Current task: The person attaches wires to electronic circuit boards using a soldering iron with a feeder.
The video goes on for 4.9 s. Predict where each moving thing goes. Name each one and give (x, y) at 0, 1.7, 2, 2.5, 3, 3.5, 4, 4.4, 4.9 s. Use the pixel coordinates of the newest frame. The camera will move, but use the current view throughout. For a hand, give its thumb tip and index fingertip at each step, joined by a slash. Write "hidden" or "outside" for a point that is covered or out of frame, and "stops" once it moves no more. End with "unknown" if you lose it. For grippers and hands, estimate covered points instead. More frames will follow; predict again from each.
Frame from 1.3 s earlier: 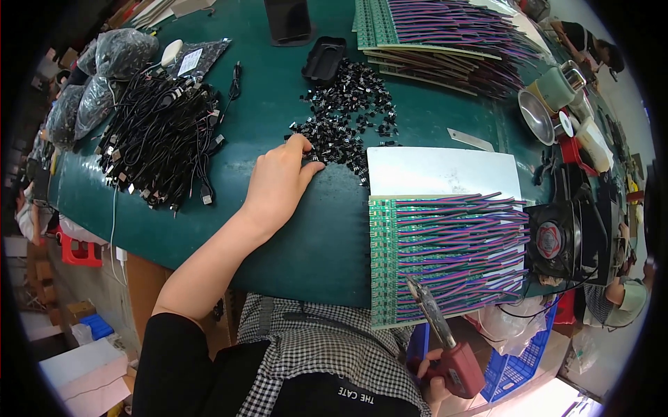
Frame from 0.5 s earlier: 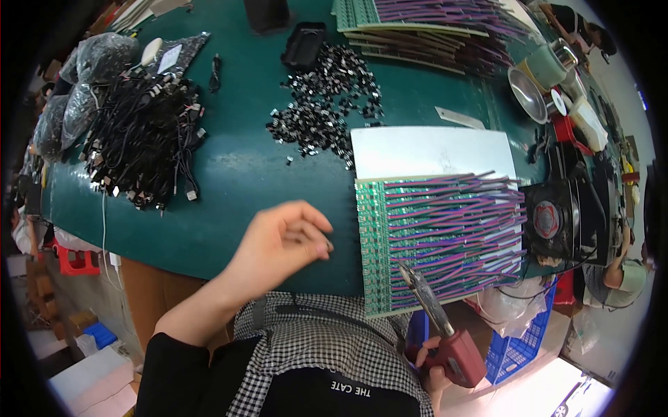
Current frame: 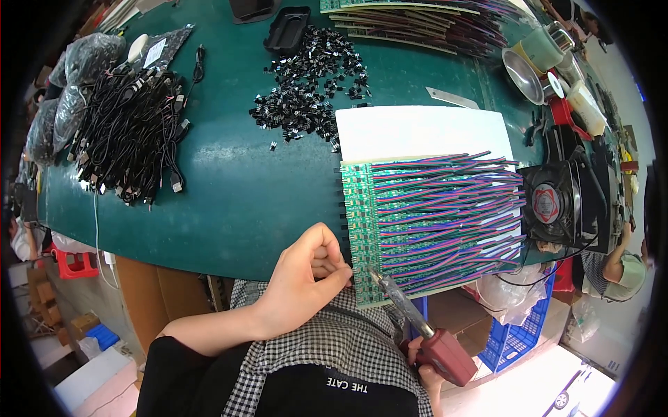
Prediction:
red soldering gun with solder feeder: (435, 342) (428, 341) (439, 341) (452, 332) (452, 336) (453, 336) stops
tiny black three-pin component: (273, 146) (273, 146) (273, 146) (273, 146) (287, 178) (326, 258) (348, 254) (346, 245) (297, 228)
left hand: (347, 270)/(333, 259) (349, 269)/(335, 262) (348, 269)/(334, 261) (281, 165)/(270, 151) (287, 174)/(285, 169) (321, 248)/(328, 258) (322, 256)/(320, 242) (335, 253)/(336, 239) (288, 226)/(295, 220)
right hand: (409, 370)/(413, 345) (401, 370)/(416, 336) (409, 375)/(415, 341) (439, 368)/(438, 330) (436, 372)/(436, 329) (435, 372)/(435, 329) (435, 376)/(432, 333) stops

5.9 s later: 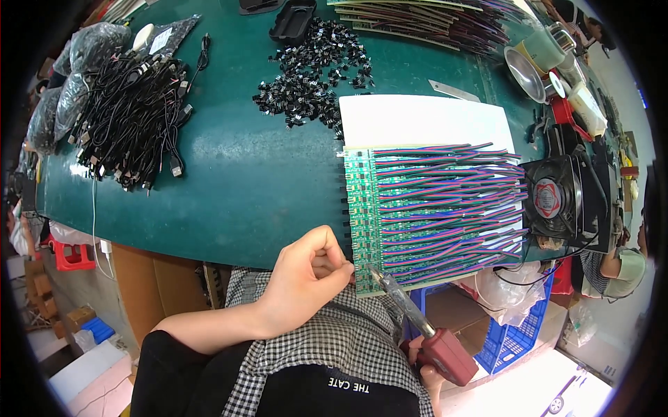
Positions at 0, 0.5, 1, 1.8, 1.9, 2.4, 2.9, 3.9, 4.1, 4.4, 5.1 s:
red soldering gun with solder feeder: (437, 340) (433, 341) (430, 340) (431, 338) (429, 340) (459, 334) (461, 331) (459, 331) (460, 333) (456, 334) (436, 340)
tiny black three-pin component: hidden hidden hidden hidden hidden hidden (292, 123) (311, 222) (328, 256) (349, 291) (352, 277)
left hand: (350, 266)/(333, 265) (349, 267)/(336, 264) (349, 267)/(337, 264) (348, 267)/(335, 263) (348, 267)/(334, 264) (348, 267)/(339, 260) (292, 126)/(282, 123) (307, 223)/(310, 219) (320, 258)/(322, 253) (345, 288)/(342, 287) (350, 278)/(340, 248)
right hand: (420, 372)/(412, 344) (409, 375)/(420, 338) (407, 372)/(420, 335) (414, 372)/(422, 336) (411, 373)/(421, 336) (445, 369)/(438, 332) (448, 367)/(443, 328) (445, 370)/(439, 327) (445, 370)/(435, 329) (444, 373)/(434, 331) (424, 374)/(419, 339)

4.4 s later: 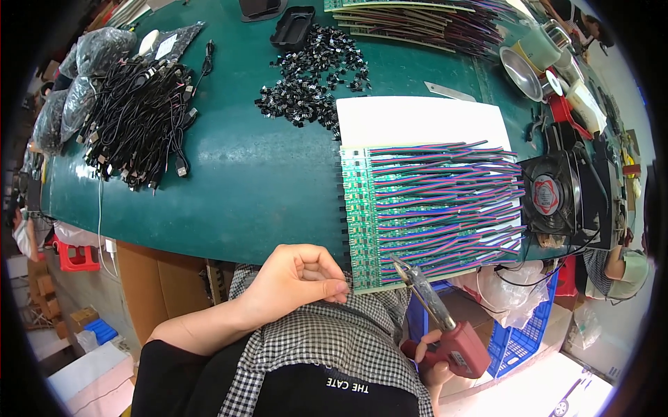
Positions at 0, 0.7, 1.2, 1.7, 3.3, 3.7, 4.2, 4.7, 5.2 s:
red soldering gun with solder feeder: (455, 333) (436, 339) (429, 340) (434, 341) hidden (489, 326) (434, 350) (433, 346) (428, 348)
tiny black three-pin component: (347, 287) (349, 274) (351, 273) (350, 274) hidden hidden hidden hidden hidden
tiny black three-pin component: hidden hidden hidden hidden (314, 128) (331, 241) (348, 284) stops
left hand: (342, 284)/(340, 283) (348, 275)/(337, 246) (349, 274)/(336, 246) (348, 273)/(337, 246) (305, 131)/(303, 118) (327, 236)/(327, 235) (346, 285)/(335, 265) stops
right hand: (443, 372)/(434, 330) (423, 373)/(419, 338) (411, 374)/(421, 336) (418, 374)/(422, 336) unknown

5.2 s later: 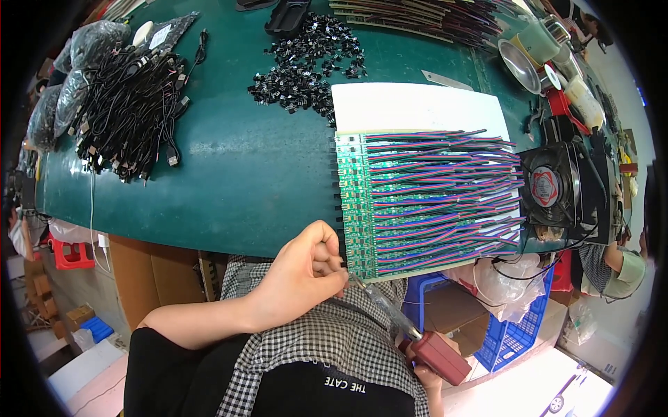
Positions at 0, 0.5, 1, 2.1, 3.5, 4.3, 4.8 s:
red soldering gun with solder feeder: (426, 342) (427, 340) (436, 343) (485, 293) (471, 242) (452, 223) (468, 227)
bundled black USB cable: hidden hidden hidden (234, 180) (247, 184) (353, 273) (256, 149)
left hand: (346, 275)/(335, 256) (345, 275)/(335, 256) (345, 274)/(334, 255) (219, 205)/(210, 184) (336, 169)/(331, 166) (386, 274)/(385, 267) (340, 151)/(336, 142)
right hand: (403, 376)/(423, 336) (405, 373)/(418, 336) (411, 370)/(418, 343) (473, 327)/(465, 278) (465, 296)/(453, 248) (392, 281)/(456, 220) (447, 279)/(458, 238)

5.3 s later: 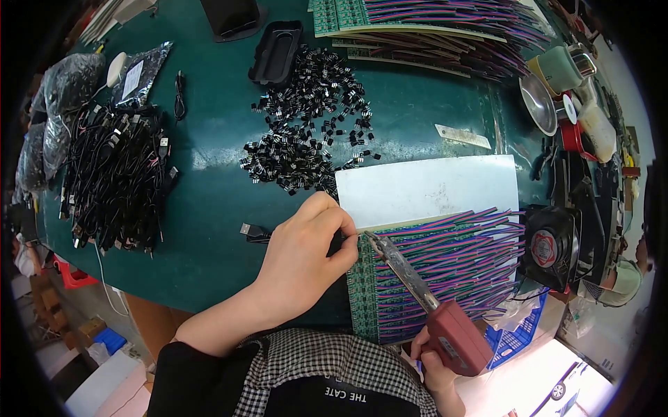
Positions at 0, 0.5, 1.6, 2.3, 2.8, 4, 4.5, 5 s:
red soldering gun with solder feeder: (440, 316) (436, 319) (438, 320) (443, 319) (476, 315) (471, 320) (441, 298) (441, 304)
bundled black USB cable: (265, 237) (267, 237) (271, 218) (273, 213) (287, 217) stops
bundled black USB cable: (179, 98) (179, 98) (179, 98) (179, 98) (179, 98) (239, 239) (370, 346) (368, 346)
left hand: (348, 242)/(344, 236) (350, 244)/(342, 238) (348, 249)/(347, 241) (343, 245)/(344, 238) (257, 156)/(250, 144) (297, 254)/(300, 246) (383, 348)/(383, 344) (381, 346)/(378, 346)
right hand: (423, 355)/(424, 326) (407, 359)/(425, 317) (418, 360)/(423, 321) (417, 359)/(430, 315) (447, 363)/(446, 321) (454, 360)/(453, 321) (390, 350)/(410, 317) (394, 349)/(410, 322)

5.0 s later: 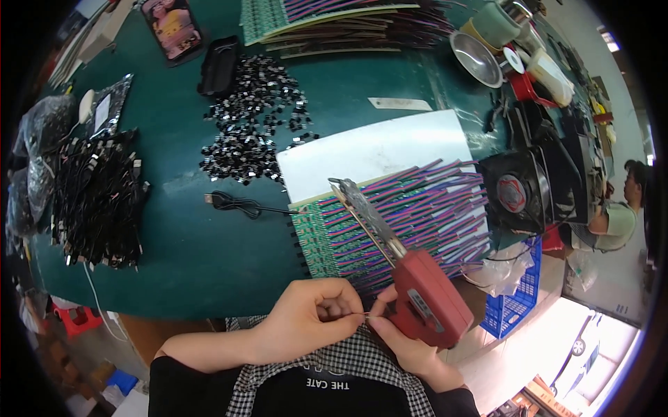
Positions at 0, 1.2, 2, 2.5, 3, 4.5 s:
red soldering gun with solder feeder: (410, 266) (410, 291) (423, 288) (414, 294) (425, 289) (448, 281)
bundled black USB cable: (336, 314) (230, 240) (228, 235) (229, 242) (228, 244) (249, 238)
left hand: (354, 316)/(351, 316) (305, 228)/(299, 222) (306, 231)/(303, 225) (304, 233)/(301, 225) (304, 233)/(301, 224) (173, 163)/(172, 154)
right hand: (373, 320)/(382, 289) (388, 334)/(396, 295) (404, 336)/(411, 290) (392, 339)/(401, 293) (405, 335)/(408, 293) (432, 328)/(435, 287)

